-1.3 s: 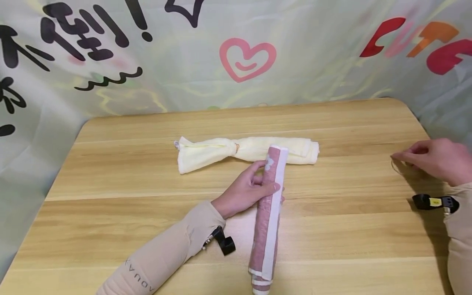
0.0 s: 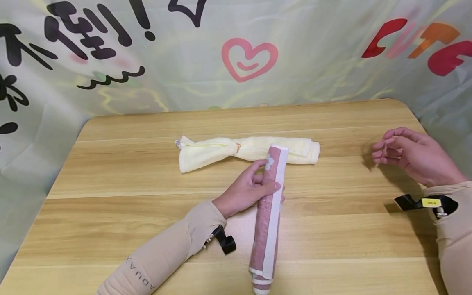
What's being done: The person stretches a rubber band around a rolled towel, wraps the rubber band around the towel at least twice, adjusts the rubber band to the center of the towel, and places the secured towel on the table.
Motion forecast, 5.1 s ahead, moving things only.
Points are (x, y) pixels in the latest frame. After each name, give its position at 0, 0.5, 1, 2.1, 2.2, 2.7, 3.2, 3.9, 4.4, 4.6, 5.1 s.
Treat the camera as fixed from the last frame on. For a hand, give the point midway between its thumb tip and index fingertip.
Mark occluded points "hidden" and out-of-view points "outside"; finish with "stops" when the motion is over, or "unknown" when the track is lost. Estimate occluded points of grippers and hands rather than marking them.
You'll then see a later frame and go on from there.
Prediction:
thin tan rubber band: (383, 153) (386, 149) (372, 149) (321, 157) (315, 157) (294, 149) (274, 154) (276, 163) (282, 162) (282, 163) (284, 165)
right hand: (391, 139) (388, 139) (367, 140) (318, 150) (313, 151) (291, 149) (274, 153) (276, 159) (287, 154) (291, 157) (299, 174)

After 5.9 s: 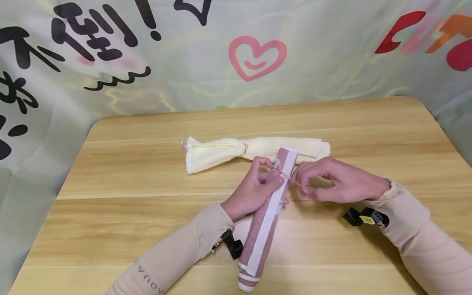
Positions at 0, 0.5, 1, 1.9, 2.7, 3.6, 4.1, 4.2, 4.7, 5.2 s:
thin tan rubber band: (291, 179) (290, 185) (287, 193) (287, 195) (300, 170) (291, 167) (292, 170) (293, 171) (297, 177) (296, 178)
left hand: (283, 174) (284, 172) (283, 173) (283, 173) (284, 171) (284, 171) (289, 171) (290, 172) (294, 178) (293, 178)
right hand: (314, 196) (301, 202) (287, 209) (278, 195) (292, 166) (301, 147) (292, 151) (292, 152) (292, 165) (288, 166)

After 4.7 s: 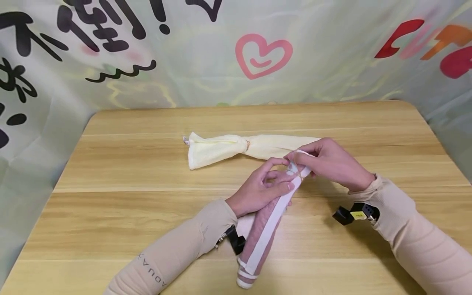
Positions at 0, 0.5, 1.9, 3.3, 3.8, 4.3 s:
thin tan rubber band: (299, 174) (298, 175) (287, 163) (288, 178) (289, 179) (286, 187)
left hand: (296, 175) (295, 175) (285, 164) (282, 169) stops
right hand: (295, 162) (290, 163) (302, 165) (299, 192) (292, 201) (283, 206)

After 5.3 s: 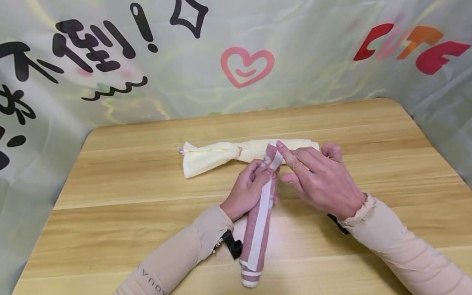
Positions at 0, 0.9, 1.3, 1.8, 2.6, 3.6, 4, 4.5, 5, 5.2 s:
pink rolled towel with white trim: (260, 214) (261, 212) (261, 213) (261, 216) (260, 222) (261, 221) (261, 216) (272, 213) (293, 217) (291, 216)
thin tan rubber band: (282, 168) (276, 165) (276, 165) (275, 170) (282, 179) (276, 175) (275, 169) (274, 164) (277, 170) (274, 171)
left hand: (278, 171) (274, 167) (275, 167) (280, 168) (288, 182) (283, 175) (276, 171) (273, 162) (278, 160) (274, 160)
right hand: (284, 161) (286, 154) (287, 154) (286, 155) (281, 169) (280, 167) (291, 163) (286, 166) (280, 174) (278, 175)

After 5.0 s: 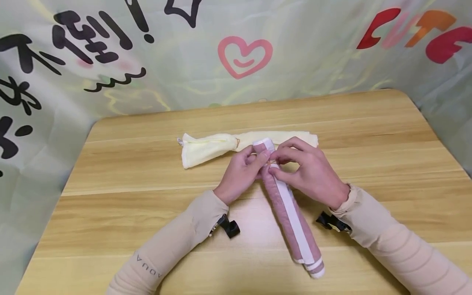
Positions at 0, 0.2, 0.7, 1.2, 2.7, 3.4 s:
pink rolled towel with white trim: (286, 208) (285, 208) (288, 213) (286, 215) (274, 207) (273, 203)
thin tan rubber band: (272, 162) (269, 163) (269, 170) (266, 170) (265, 197) (267, 193)
left hand: (274, 152) (270, 152) (272, 157) (270, 158) (262, 149) (262, 152)
right hand: (275, 166) (273, 167) (278, 175) (274, 176) (275, 214) (276, 199)

